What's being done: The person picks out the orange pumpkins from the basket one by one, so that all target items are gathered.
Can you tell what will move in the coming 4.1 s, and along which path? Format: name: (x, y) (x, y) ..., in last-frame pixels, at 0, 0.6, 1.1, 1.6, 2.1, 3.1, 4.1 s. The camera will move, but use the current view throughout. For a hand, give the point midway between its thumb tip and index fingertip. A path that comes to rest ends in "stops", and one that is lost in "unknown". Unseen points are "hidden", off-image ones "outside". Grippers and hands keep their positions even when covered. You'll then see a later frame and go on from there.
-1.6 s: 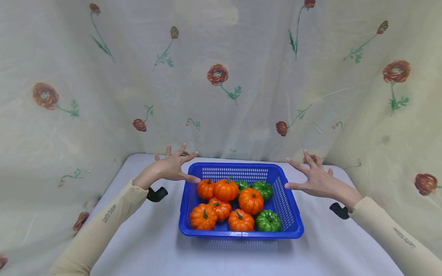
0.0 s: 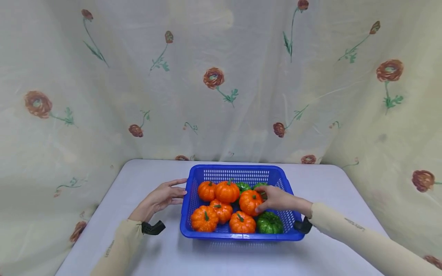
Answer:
small orange pumpkin: (251, 202) (254, 202) (273, 181) (302, 170) (306, 182) (305, 186) (305, 186)
right hand: (257, 196) (259, 194) (278, 175) (306, 165) (310, 177) (306, 172) (255, 200)

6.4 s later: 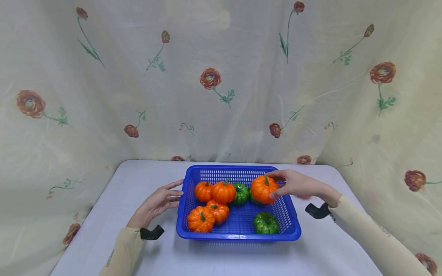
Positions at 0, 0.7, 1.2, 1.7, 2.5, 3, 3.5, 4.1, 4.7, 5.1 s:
small orange pumpkin: (264, 189) (312, 189) (312, 198) (309, 201) (306, 199) stops
small orange pumpkin: (224, 192) (224, 192) (224, 192) (224, 192) (224, 192) (224, 192) (224, 192) (223, 192) (223, 192) (233, 188)
right hand: (270, 183) (313, 183) (314, 193) (310, 194) (302, 177) (273, 173) (242, 180) (230, 187) (230, 187) (240, 182)

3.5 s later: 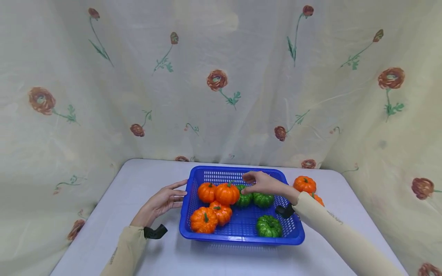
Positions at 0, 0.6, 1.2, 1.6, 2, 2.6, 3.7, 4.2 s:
small orange pumpkin: (227, 195) (226, 194) (227, 193) (237, 189) (266, 184) (319, 178) (327, 196) (326, 198)
right hand: (246, 182) (233, 189) (234, 188) (244, 184) (271, 179) (321, 174) (329, 192) (317, 180)

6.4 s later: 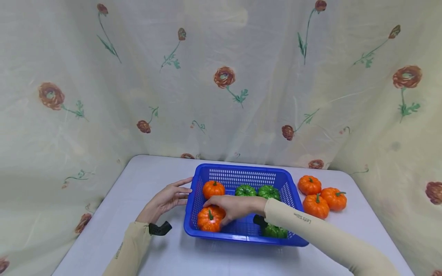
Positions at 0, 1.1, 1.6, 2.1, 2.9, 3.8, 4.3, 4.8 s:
small orange pumpkin: (211, 219) (244, 194) (294, 186) (340, 199) (343, 217) stops
right hand: (216, 211) (249, 188) (299, 181) (340, 194) (344, 209) (302, 180) (253, 190) (235, 201)

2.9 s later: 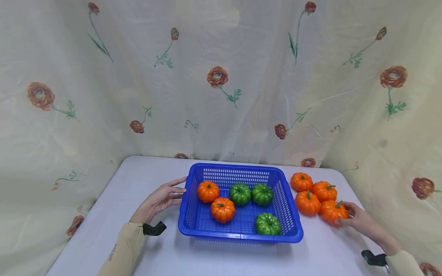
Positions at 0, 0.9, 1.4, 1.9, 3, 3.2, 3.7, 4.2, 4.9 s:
small orange pumpkin: (223, 210) (223, 210) (223, 210) (223, 210) (231, 198) (244, 190) (294, 193) (317, 213) (318, 224)
right hand: (335, 205) (295, 177) (247, 188) (229, 200) (237, 191) (250, 184) (296, 187) (318, 207) (319, 216)

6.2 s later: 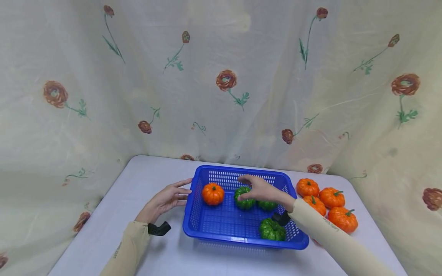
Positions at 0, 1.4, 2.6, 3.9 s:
small orange pumpkin: (213, 194) (215, 195) (301, 202) (355, 241)
right hand: (242, 186) (223, 192) (307, 198) (354, 235)

